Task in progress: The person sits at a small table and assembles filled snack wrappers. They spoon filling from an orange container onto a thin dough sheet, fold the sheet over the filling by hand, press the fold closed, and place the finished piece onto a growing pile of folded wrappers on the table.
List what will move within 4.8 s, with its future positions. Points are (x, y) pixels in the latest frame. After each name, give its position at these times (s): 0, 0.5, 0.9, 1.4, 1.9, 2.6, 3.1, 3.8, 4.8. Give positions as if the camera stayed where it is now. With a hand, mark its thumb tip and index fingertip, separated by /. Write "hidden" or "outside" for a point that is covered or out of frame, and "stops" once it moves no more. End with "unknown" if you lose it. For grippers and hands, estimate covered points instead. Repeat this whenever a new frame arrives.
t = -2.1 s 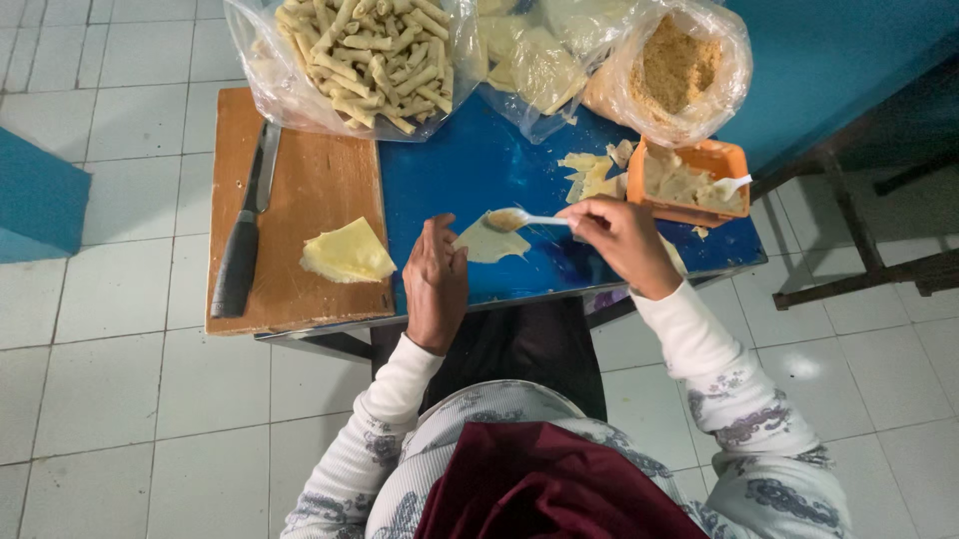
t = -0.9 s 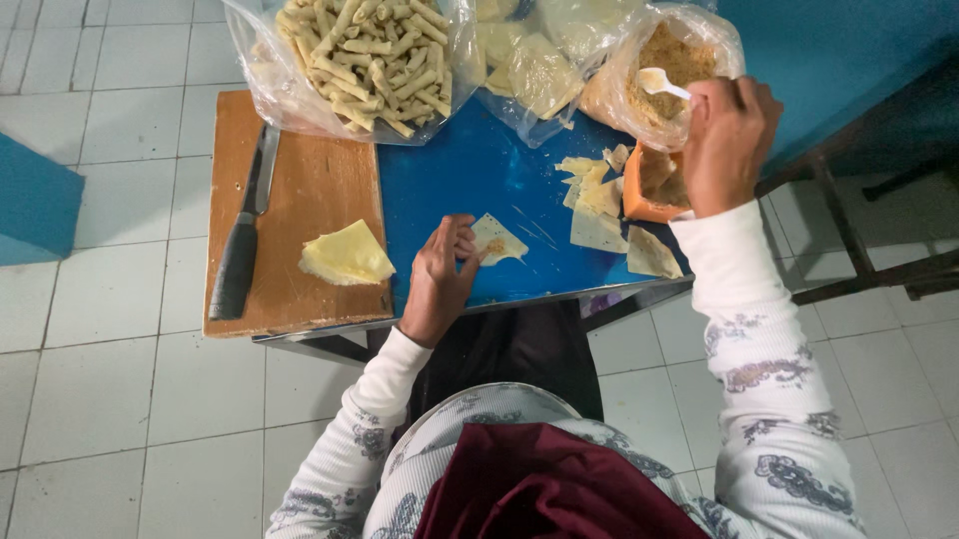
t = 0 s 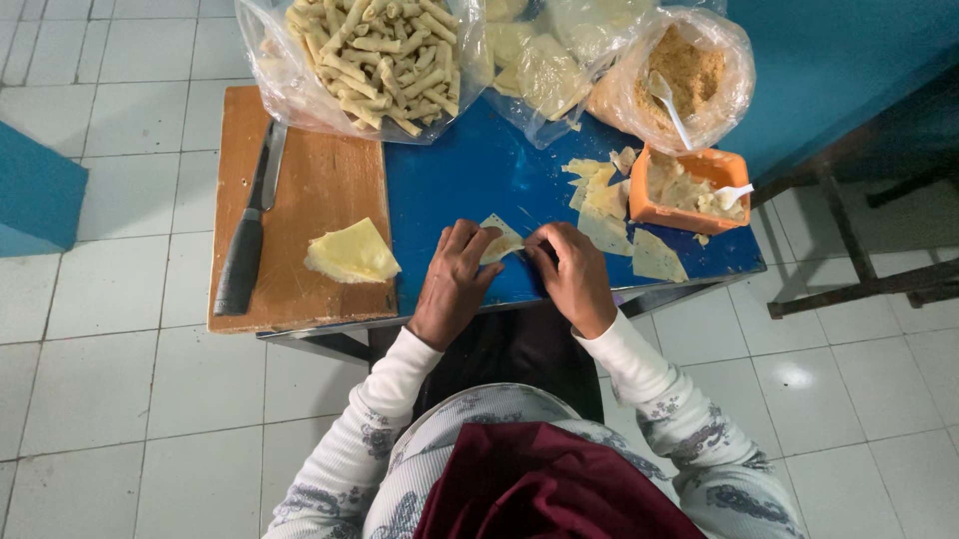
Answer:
thin dough wrapper: (499, 241) (494, 242) (494, 234) (493, 234) (490, 231) (487, 229) (490, 218) (489, 210) (492, 234)
left hand: (502, 268)/(499, 233) (499, 269)/(486, 231) (495, 269)/(488, 244) (484, 234)/(486, 236) (483, 240)/(480, 230) (482, 236)/(483, 219) (482, 218)/(488, 205) (479, 229)/(464, 184) (484, 238)/(480, 227)
right hand: (531, 249)/(534, 242) (514, 263)/(513, 227) (512, 244)/(509, 234) (503, 243)/(500, 234) (496, 240)/(500, 231) (511, 237)/(496, 215) (514, 224)/(496, 199) (506, 214)/(499, 198) (501, 247)/(499, 218)

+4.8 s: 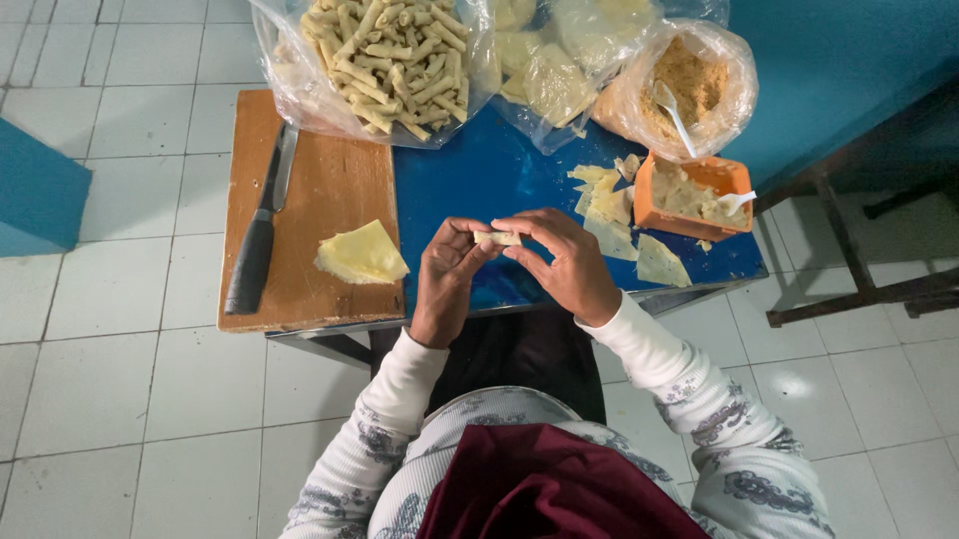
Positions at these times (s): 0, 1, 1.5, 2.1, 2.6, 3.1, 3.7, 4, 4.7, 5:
thin dough wrapper: (498, 238) (467, 85) hidden hidden hidden hidden hidden hidden hidden hidden
thin dough wrapper: (611, 240) (611, 240) (611, 240) (558, 247) (508, 249) stops
torn dough wrapper scrap: hidden hidden hidden (610, 205) (610, 205) (613, 208) (558, 261) (542, 272) (575, 278) (620, 245)
left hand: (490, 242)/(486, 231) (480, 244)/(457, 219) (476, 247)/(459, 222) (496, 253)/(490, 223) (487, 255)/(475, 225) (477, 255)/(469, 224) (548, 256)/(543, 234) (522, 260)/(518, 257) (552, 267)/(546, 266) (584, 252)/(598, 224)
right hand: (506, 251)/(505, 222) (484, 92)/(477, 72) (612, 188)/(606, 176) (572, 243)/(574, 244) (519, 249)/(517, 226) (618, 212)/(619, 204) (571, 246)/(565, 247) (531, 263)/(536, 262) (678, 190)/(678, 196) (642, 223)/(624, 209)

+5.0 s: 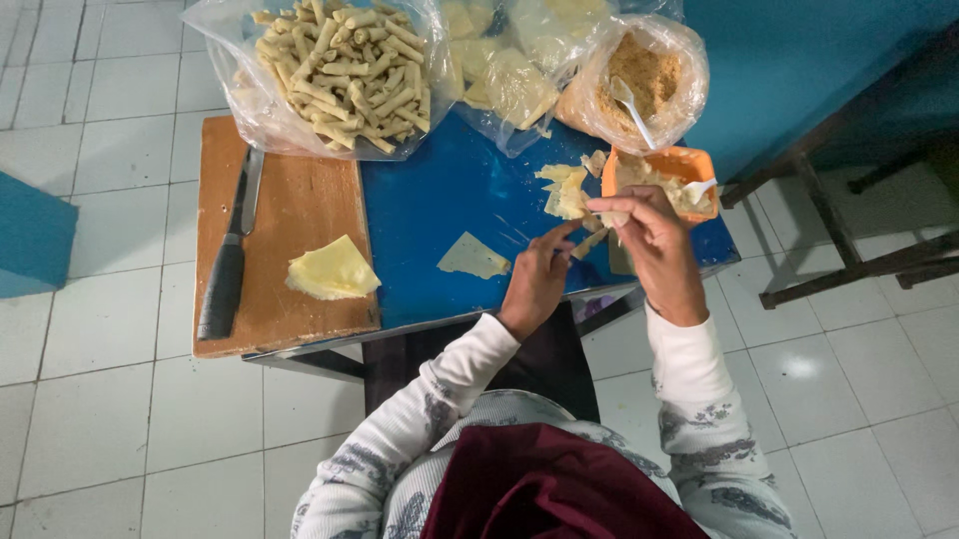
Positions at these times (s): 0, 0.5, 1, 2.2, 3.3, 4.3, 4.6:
white plastic spoon: (631, 111) (631, 111) (631, 111) (631, 111) (631, 111) (649, 117) (660, 107)
left hand: (563, 251)/(575, 221) (431, 266)/(438, 247) (457, 302)/(466, 267) (474, 298)/(468, 265) (485, 300)/(471, 264) stops
right hand: (614, 217)/(595, 205) (462, 265)/(458, 244) (558, 206)/(552, 195) (545, 245)/(518, 224) (521, 245)/(474, 223) (674, 130)/(665, 120) (693, 129)/(689, 115)

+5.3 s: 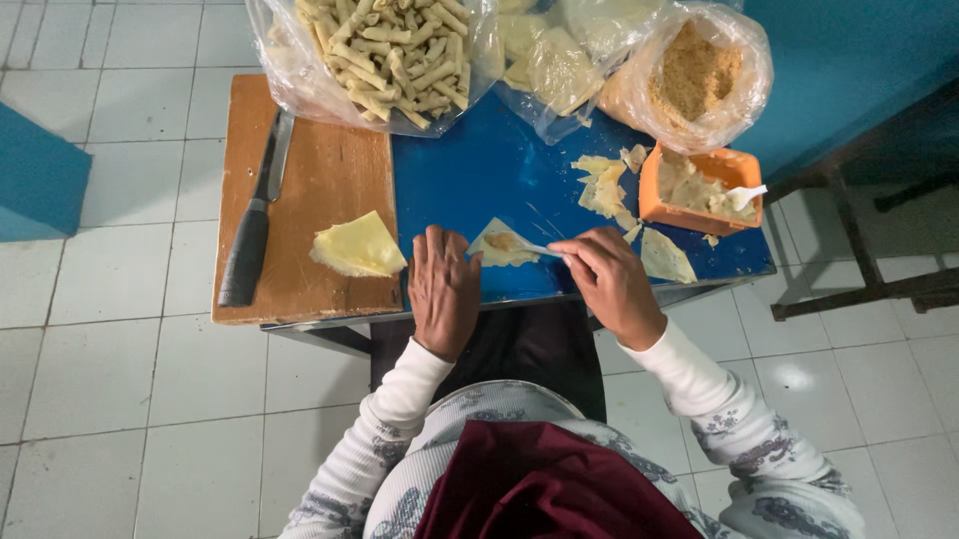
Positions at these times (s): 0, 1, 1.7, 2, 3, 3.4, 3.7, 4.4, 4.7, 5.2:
white plastic spoon: (527, 247) (695, 93) (687, 104) stops
thin dough wrapper: (502, 244) (502, 244) (503, 244) (501, 244) (498, 238) (496, 235) (492, 241) (494, 237) (499, 232) (495, 224)
left hand: (477, 259)/(463, 250) (474, 252)/(469, 251) (476, 252)/(474, 243) (486, 249)/(481, 235) (495, 239)/(493, 240) (494, 242)/(491, 240) (495, 249)/(493, 231) (492, 235)/(489, 228) (487, 231)/(491, 225) (487, 226)/(489, 221)
right hand: (567, 258)/(555, 245) (708, 114)/(715, 97) (538, 260)/(533, 241) (527, 267)/(514, 241) (514, 252)/(508, 240) (504, 246)/(510, 235) (502, 249)/(510, 236) (501, 238)/(505, 229) (506, 237)/(510, 222) (523, 237)/(505, 212)

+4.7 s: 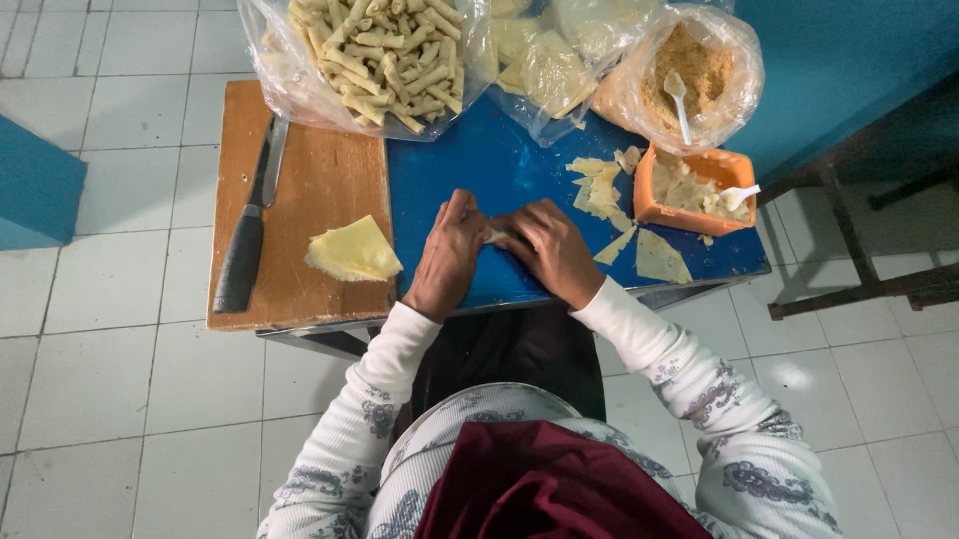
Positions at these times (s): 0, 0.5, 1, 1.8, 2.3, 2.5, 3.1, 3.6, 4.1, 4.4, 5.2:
thin dough wrapper: (494, 235) (491, 227) (475, 226) hidden hidden hidden hidden hidden hidden hidden hidden
stack of yellow dough wrappers: (354, 252) (354, 252) (354, 252) (363, 253) (442, 214) (456, 220) (463, 231) (468, 225) (476, 234) (469, 239) (461, 229)
thin dough wrapper: hidden hidden hidden hidden hidden hidden (533, 143) (499, 176) stops
thin dough wrapper: hidden hidden hidden hidden hidden hidden hidden hidden (491, 226) (526, 168) (506, 187)
left hand: (483, 234)/(487, 228) (483, 229)/(485, 224) (346, 244)/(314, 210) (350, 251)/(331, 241) (431, 214)/(419, 195) (460, 225)/(440, 201) (452, 238)/(445, 225) (452, 240)/(453, 217) (471, 240)/(467, 224) (461, 240)/(452, 228) (440, 239)/(445, 223)
right hand: (502, 240)/(506, 225) (519, 240)/(500, 215) (499, 233)/(481, 215) (451, 59)/(429, 37) (455, 240)/(457, 209) (479, 225)/(478, 215) (542, 146)/(540, 142) (486, 251)/(490, 223) (498, 226)/(499, 231) (538, 148)/(536, 150) (512, 209)/(506, 192)

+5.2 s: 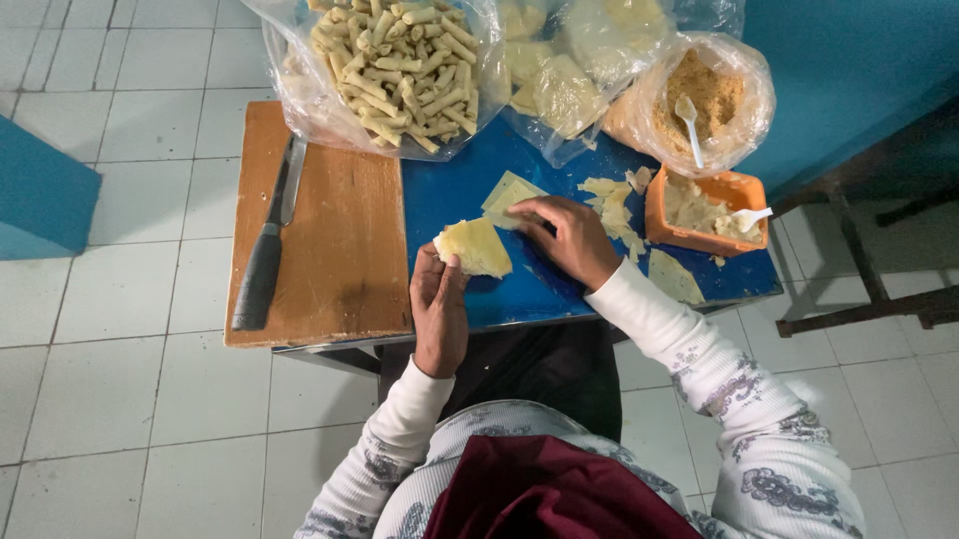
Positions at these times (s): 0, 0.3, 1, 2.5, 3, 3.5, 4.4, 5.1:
stack of yellow dough wrappers: (474, 247) (475, 247) (475, 244) (467, 254) (468, 255) (477, 254) (490, 255) (504, 264)
thin dough wrapper: hidden hidden hidden (552, 182) (518, 208) stops
torn dough wrapper piece: hidden hidden hidden hidden hidden hidden (633, 233) (615, 226)
left hand: (452, 255)/(457, 240) (453, 254)/(457, 240) (467, 253)/(465, 243) (459, 258)/(448, 253) (463, 257)/(452, 251) (480, 262)/(469, 245) (470, 260)/(478, 239) (494, 267)/(492, 245)
right hand: (522, 226)/(517, 209) (547, 186)/(541, 173) (486, 260)/(493, 241) (561, 188)/(561, 185) (516, 230)/(514, 214) (498, 254)/(498, 248) (637, 214)/(648, 215) (527, 248)/(518, 246)

